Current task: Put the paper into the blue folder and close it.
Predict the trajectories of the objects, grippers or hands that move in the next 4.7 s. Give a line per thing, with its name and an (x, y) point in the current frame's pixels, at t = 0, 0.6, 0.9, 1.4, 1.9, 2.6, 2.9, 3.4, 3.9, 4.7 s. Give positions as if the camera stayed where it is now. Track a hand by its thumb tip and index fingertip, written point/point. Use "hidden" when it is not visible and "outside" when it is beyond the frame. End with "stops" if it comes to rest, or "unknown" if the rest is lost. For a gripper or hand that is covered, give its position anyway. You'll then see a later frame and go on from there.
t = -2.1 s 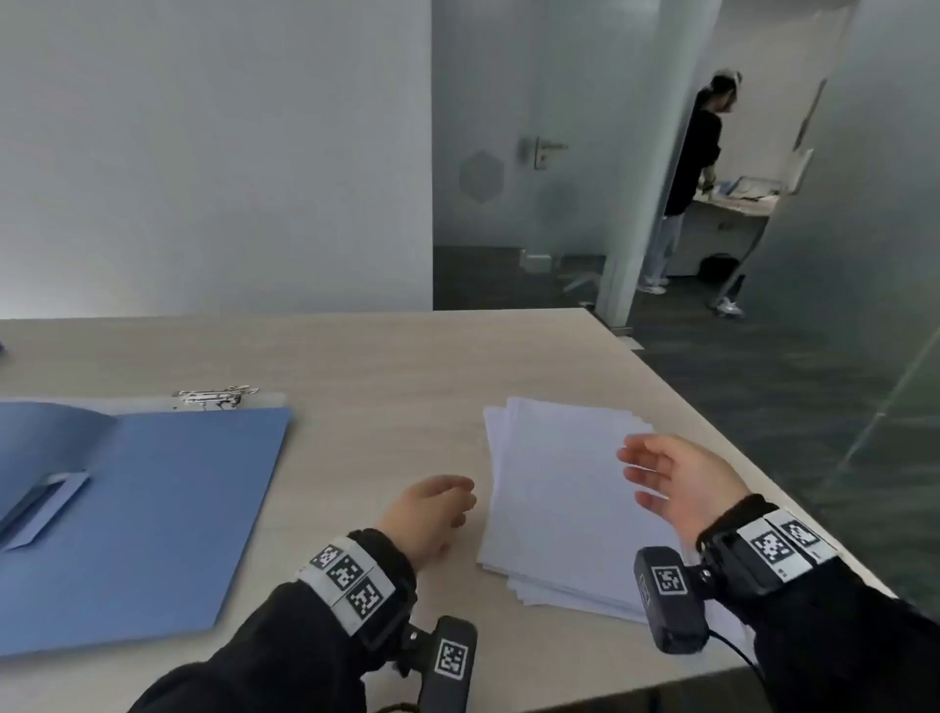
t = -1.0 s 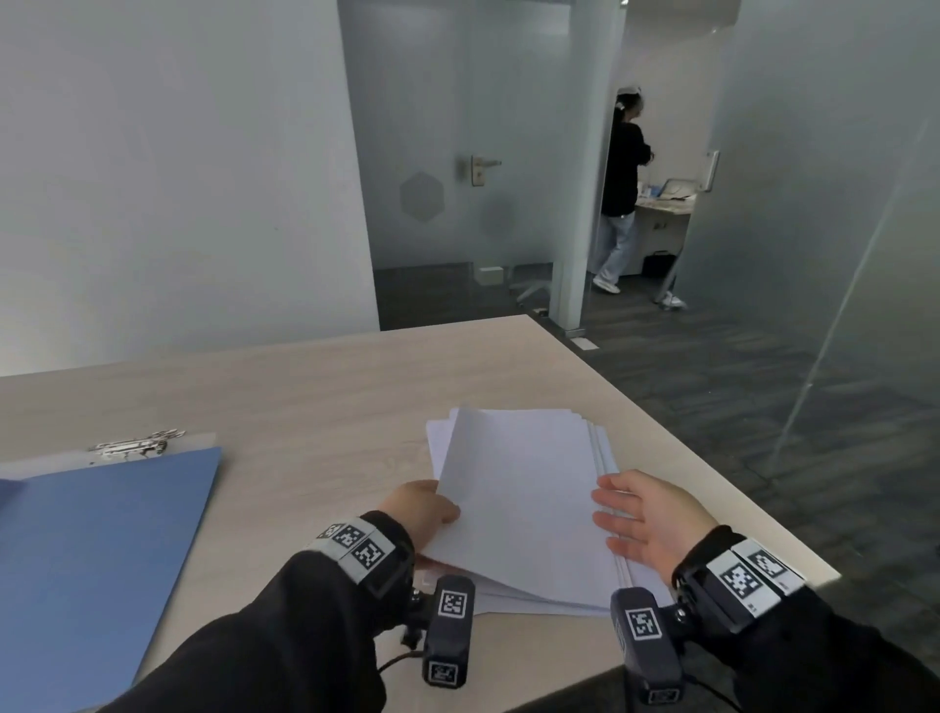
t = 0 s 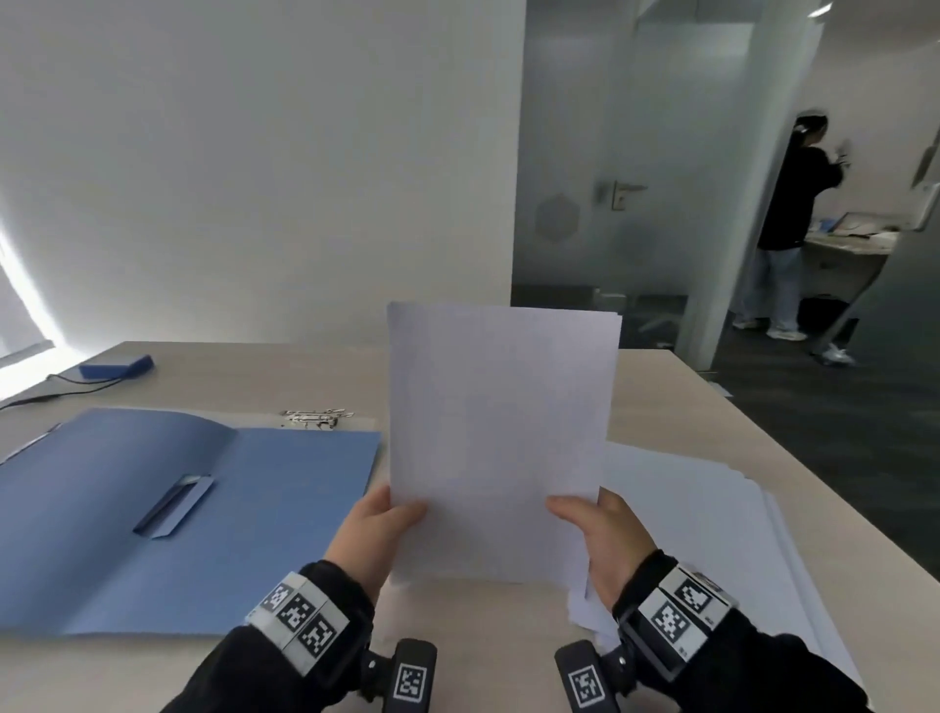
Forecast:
white paper sheets: (499, 444) (451, 462) (413, 468) (382, 508) (369, 522) (380, 539) (375, 539) (370, 542) (377, 643) hidden
blue folder: (176, 522) (176, 522) (265, 536) (265, 550) (263, 526) (283, 510) (288, 510) (296, 505) (394, 532) (385, 487)
left hand: (425, 506)/(432, 481) (257, 527)/(257, 515) (273, 604)/(299, 536) (72, 582)/(37, 572) (176, 557)/(194, 536) (215, 559)/(248, 539) (221, 567)/(252, 560) (232, 598)/(278, 565) (284, 573)/(297, 568) (289, 545)/(301, 536)
right hand: (542, 498)/(534, 493) (493, 486)/(481, 478) (453, 486)/(442, 482) (418, 524)/(414, 524) (411, 537)/(410, 533) (425, 559)/(412, 549) (415, 560)/(411, 547) (415, 557)/(407, 547) (418, 516)/(411, 540) (458, 522)/(444, 493)

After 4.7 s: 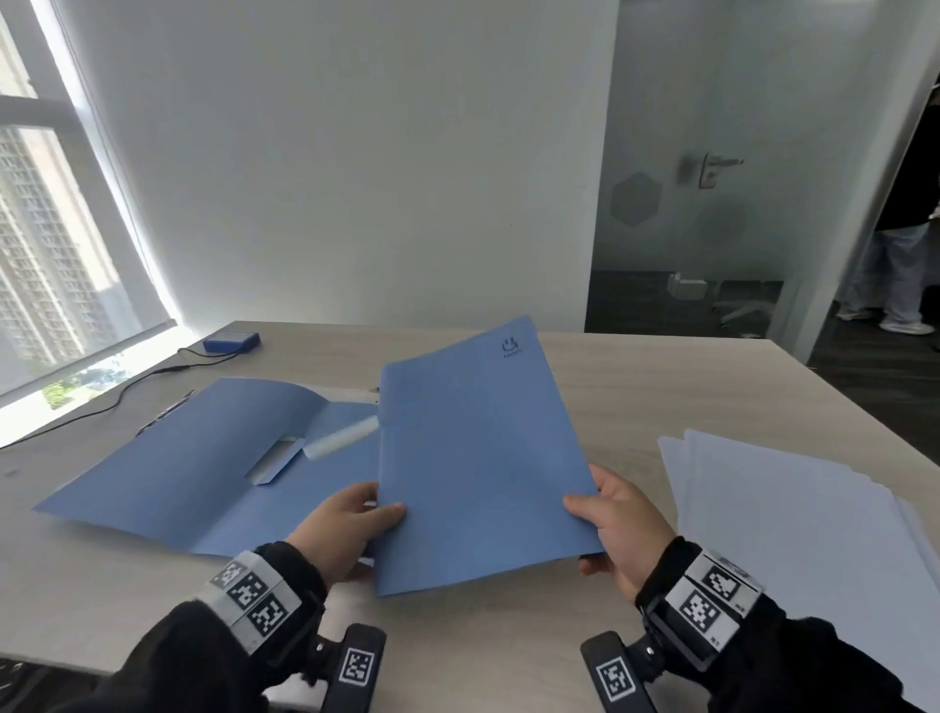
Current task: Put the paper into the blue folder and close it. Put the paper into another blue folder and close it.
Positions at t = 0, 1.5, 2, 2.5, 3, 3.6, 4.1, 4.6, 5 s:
blue folder: (477, 463) (479, 466) (515, 441) (565, 376) (582, 385) stops
white paper sheets: hidden hidden hidden hidden (785, 565) (785, 565) (785, 565) (821, 575) (852, 494)
left hand: (402, 508)/(411, 501) (394, 441)/(398, 448) (421, 449)/(430, 446) (441, 485)/(458, 487) (533, 488)/(548, 491) (712, 531)/(698, 507) (724, 545)/(715, 509) (729, 554)/(723, 519) (733, 452)/(719, 420)
right hand: (562, 500)/(546, 472) (580, 478)/(555, 446) (629, 463)/(615, 451) (632, 396)/(625, 387) (695, 420)/(681, 422) outside outside outside outside

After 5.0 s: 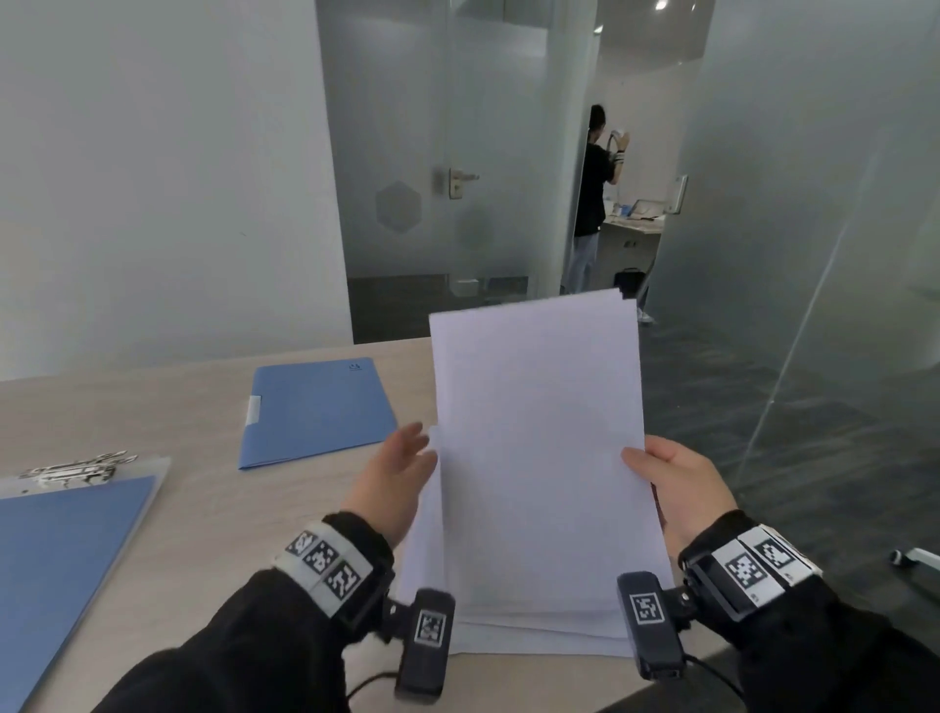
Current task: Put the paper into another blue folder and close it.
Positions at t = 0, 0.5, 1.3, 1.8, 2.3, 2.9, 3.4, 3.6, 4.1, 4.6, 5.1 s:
white paper sheets: (540, 456) (546, 440) (419, 415) (314, 435) (280, 446) (321, 496) (321, 523) (321, 531) (309, 545) (381, 609) (381, 612)
blue folder: (51, 570) (51, 570) (51, 570) (51, 570) (40, 641) (144, 625) (137, 609) (124, 611) (75, 631) (286, 562) (256, 568)
left hand: (433, 452)/(426, 422) (457, 426)/(472, 438) (322, 438)/(344, 440) (46, 565)/(10, 559) (110, 649)/(173, 560) outside outside outside outside (154, 586)/(169, 577) (146, 625)/(149, 556)
right hand: (625, 455)/(608, 445) (613, 464)/(599, 447) (501, 479)/(479, 464) (367, 475)/(346, 480) (314, 494)/(296, 493) (366, 520)/(344, 526) (367, 554)/(353, 560) (372, 564)/(356, 570) (365, 578)/(351, 582) (359, 578)/(355, 581) (336, 556)/(324, 567)

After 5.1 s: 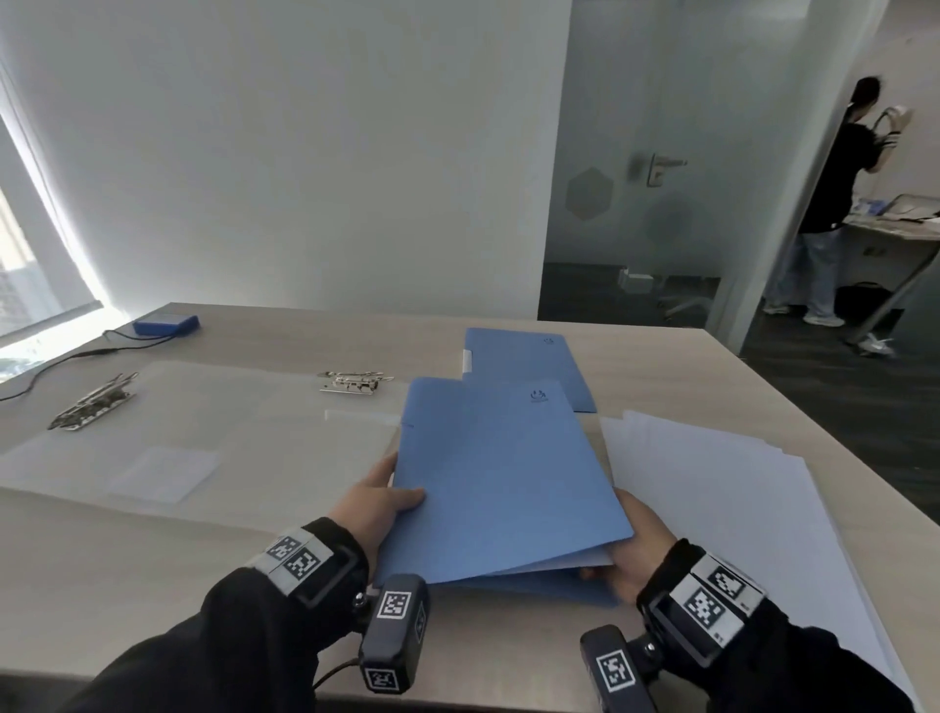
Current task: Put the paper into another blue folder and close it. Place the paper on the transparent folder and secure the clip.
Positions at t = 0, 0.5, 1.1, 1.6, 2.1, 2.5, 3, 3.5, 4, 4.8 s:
blue folder: (499, 482) (480, 414) (484, 447) (486, 448) (497, 430) (536, 360) (525, 372) stops
white paper sheets: hidden hidden hidden hidden hidden hidden (727, 525) (727, 525) (727, 525) (754, 550)
left hand: (423, 497)/(424, 450) (405, 448)/(403, 405) (374, 418)/(367, 439) (412, 439)/(418, 435) (423, 427)/(439, 425) (461, 458)/(472, 458) (476, 468)/(492, 469) (655, 508)/(642, 465) (674, 526)/(672, 482) (689, 536)/(680, 489)
right hand: (569, 492)/(557, 498) (556, 465)/(541, 456) (576, 474)/(556, 462) (570, 473)/(554, 457) (613, 454)/(592, 437) (609, 402)/(606, 382) (604, 396)/(600, 393) (867, 518)/(847, 511) (906, 561)/(892, 558) (883, 578)/(862, 575)

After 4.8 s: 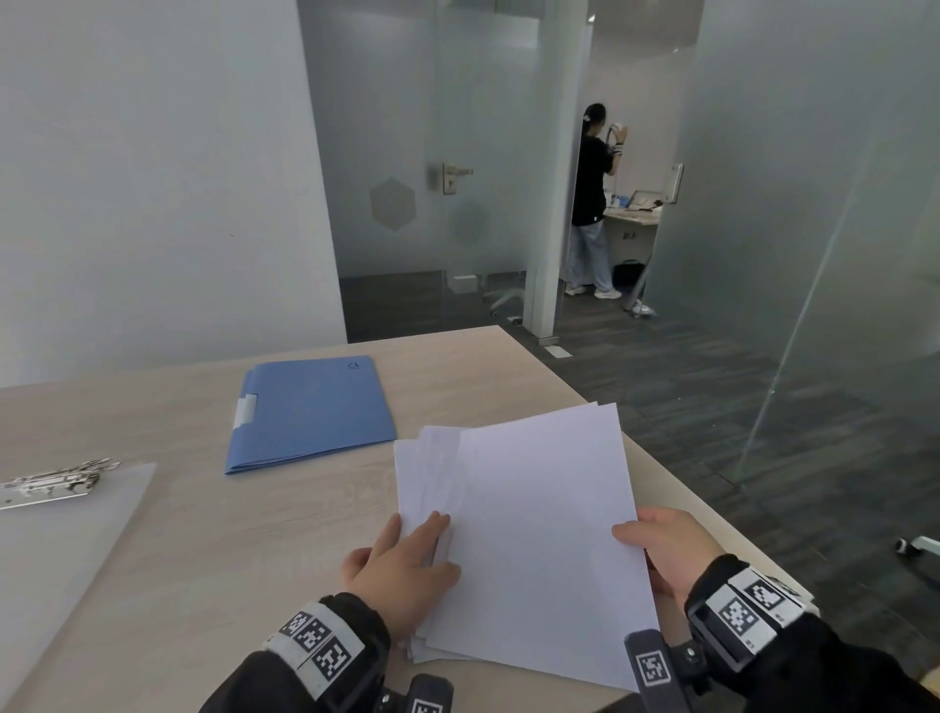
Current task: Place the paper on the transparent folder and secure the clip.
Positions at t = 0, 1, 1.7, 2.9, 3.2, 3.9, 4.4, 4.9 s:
white paper sheets: (536, 537) (547, 410) (506, 441) (256, 468) (340, 391) (405, 412) (316, 466) (205, 570)
transparent folder with metal clips: (47, 559) (47, 559) (47, 559) (47, 559) outside (157, 569) (108, 585) (265, 506)
left hand: (454, 560)/(451, 508) (452, 390)/(462, 392) (416, 450)/(438, 448) outside (27, 569)/(16, 585) (139, 588)/(124, 578) (140, 674)/(191, 627) outside
right hand: (619, 534)/(606, 536) (635, 436)/(624, 425) (572, 496)/(552, 482) (276, 502)/(260, 503) (337, 436)/(332, 428) (424, 454)/(416, 443) (341, 501)/(327, 502) (233, 571)/(229, 575)

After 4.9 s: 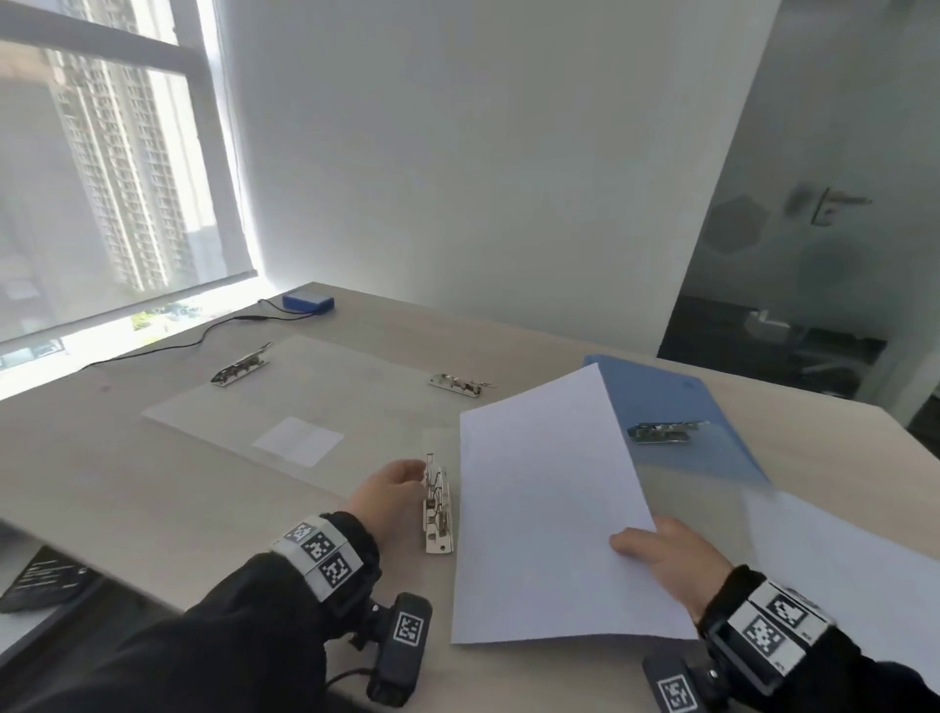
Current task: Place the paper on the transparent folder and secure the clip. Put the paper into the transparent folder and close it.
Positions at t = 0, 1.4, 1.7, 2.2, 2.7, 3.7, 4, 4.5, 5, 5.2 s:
white paper sheets: (551, 515) (534, 544) (531, 545) (530, 543) (531, 540) (532, 542) (484, 489) stops
transparent folder with metal clips: (654, 500) (638, 496) (638, 496) (638, 496) (638, 496) (632, 496) (574, 525) (576, 487) stops
left hand: (421, 494)/(427, 468) (431, 496)/(428, 471) (426, 498)/(426, 471) (414, 465)/(417, 440) (429, 483)/(440, 480) (442, 539)/(424, 471) (378, 497)/(383, 447) (739, 576)/(734, 556) (904, 679)/(848, 612) (931, 691)/(879, 618)
right hand: (607, 539)/(597, 538) (596, 533)/(586, 529) (604, 546)/(585, 532) (606, 553)/(584, 534) (611, 552)/(586, 534) (606, 544)/(582, 529) (650, 528)/(630, 517) (924, 643)/(883, 623) outside outside

